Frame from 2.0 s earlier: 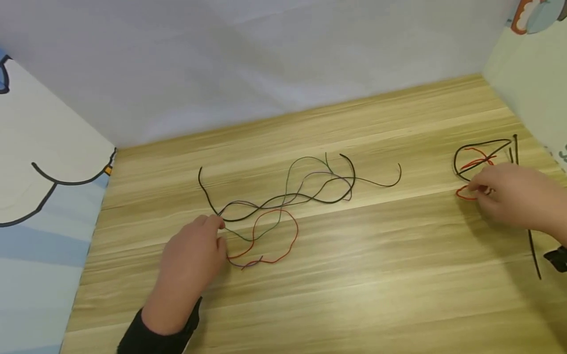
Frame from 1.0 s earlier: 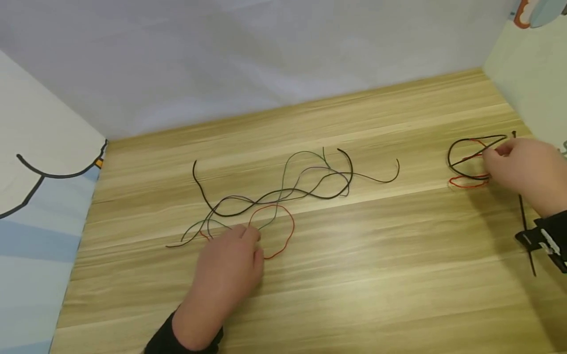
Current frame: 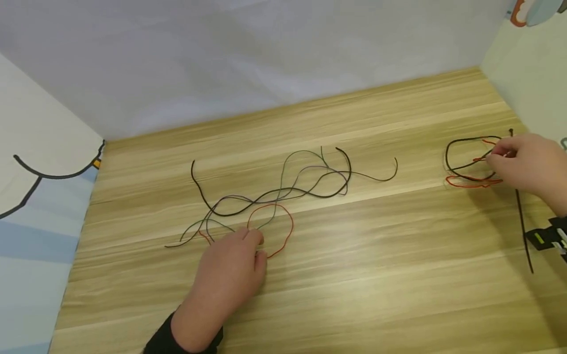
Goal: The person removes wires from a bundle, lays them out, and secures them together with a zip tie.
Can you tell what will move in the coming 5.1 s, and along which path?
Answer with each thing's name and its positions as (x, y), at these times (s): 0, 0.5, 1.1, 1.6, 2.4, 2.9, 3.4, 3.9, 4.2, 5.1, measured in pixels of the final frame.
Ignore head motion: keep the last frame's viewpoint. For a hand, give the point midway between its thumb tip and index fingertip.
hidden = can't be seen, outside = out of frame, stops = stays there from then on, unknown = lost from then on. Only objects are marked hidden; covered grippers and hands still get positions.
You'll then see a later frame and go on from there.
red wire: (470, 185) (478, 180) (484, 175) (464, 177) (464, 186) (431, 190) (417, 214) (422, 185) (420, 184) (392, 204)
black wire: (447, 150) (445, 149) (460, 142) (444, 143) (467, 154) (455, 154) (456, 162) (462, 160) (461, 159) (446, 159)
left hand: (259, 243) (260, 243) (262, 244) (292, 249) (410, 206) (383, 229) (364, 235) (367, 227) (362, 232) (333, 229)
right hand: (473, 159) (483, 160) (488, 168) (461, 184) (418, 208) (417, 216) (415, 199) (389, 223) (392, 219) (391, 205)

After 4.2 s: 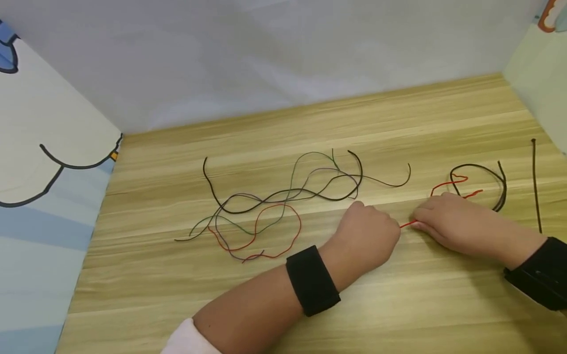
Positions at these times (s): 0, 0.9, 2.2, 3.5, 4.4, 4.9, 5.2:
red wire: (433, 191) (403, 210) (411, 207) (420, 181) (409, 202) (416, 206) (410, 199)
black wire: (478, 167) (463, 167) (428, 147) (426, 171) (505, 172) stops
left hand: (371, 237) (341, 233) (359, 227) (354, 218) (356, 220) (352, 227) (313, 225)
right hand: (402, 226) (402, 211) (407, 202) (423, 199) (404, 198) (412, 194) (443, 187)

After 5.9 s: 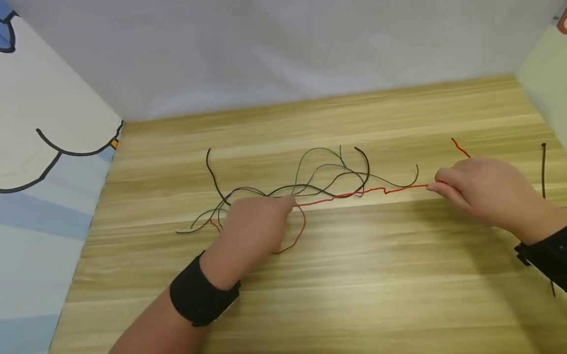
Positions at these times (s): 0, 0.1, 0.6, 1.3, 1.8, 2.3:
red wire: (379, 190) (371, 195) (340, 197) (327, 194) (320, 181) hidden
left hand: (277, 214) (270, 214) (246, 219) (237, 216) (235, 212) unknown
right hand: (429, 194) (423, 198) (417, 200) (401, 186) (399, 180) unknown

